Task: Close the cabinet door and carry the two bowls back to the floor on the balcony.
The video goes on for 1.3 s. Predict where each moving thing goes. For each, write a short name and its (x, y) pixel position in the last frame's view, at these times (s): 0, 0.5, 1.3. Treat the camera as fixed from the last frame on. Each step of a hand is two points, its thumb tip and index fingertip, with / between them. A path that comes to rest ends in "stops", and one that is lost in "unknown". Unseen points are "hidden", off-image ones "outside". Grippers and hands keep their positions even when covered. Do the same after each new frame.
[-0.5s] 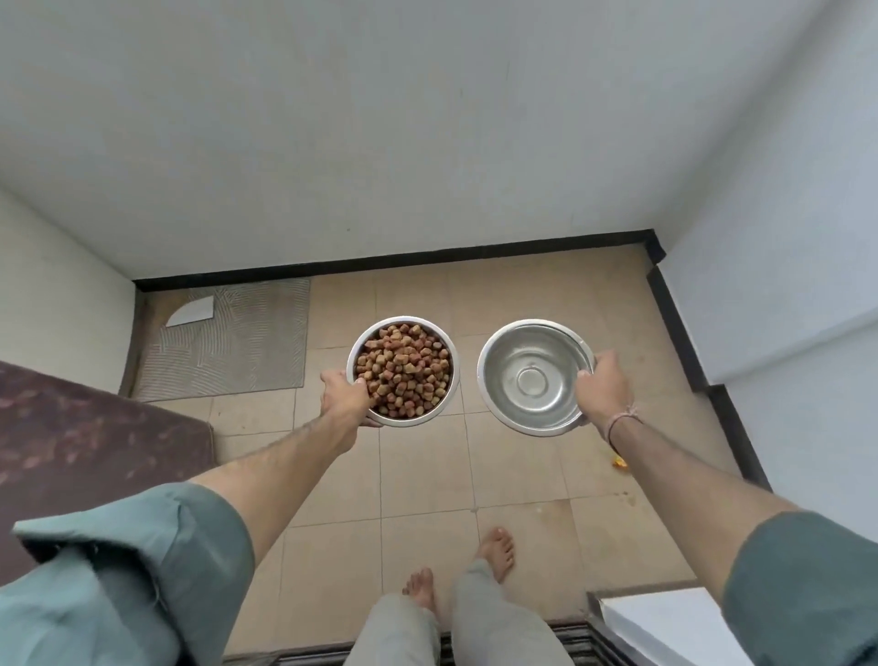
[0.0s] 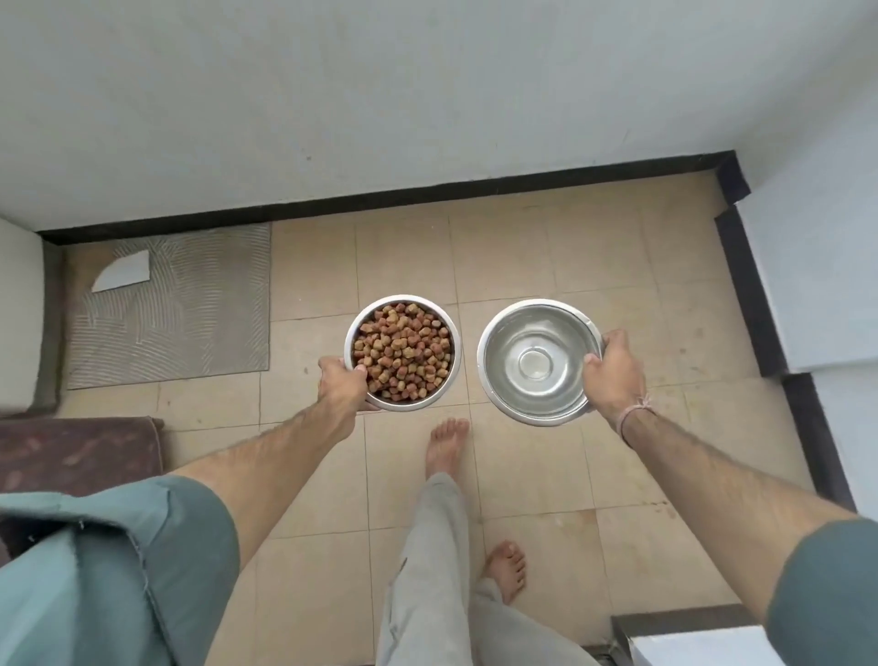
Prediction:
steel bowl of water: (539, 361) (506, 348) (499, 348)
left hand: (358, 371)/(348, 366) (380, 362)/(374, 358) (395, 364)/(391, 359)
right hand: (596, 356)/(600, 348) (540, 344)/(546, 338) (526, 349)/(531, 344)

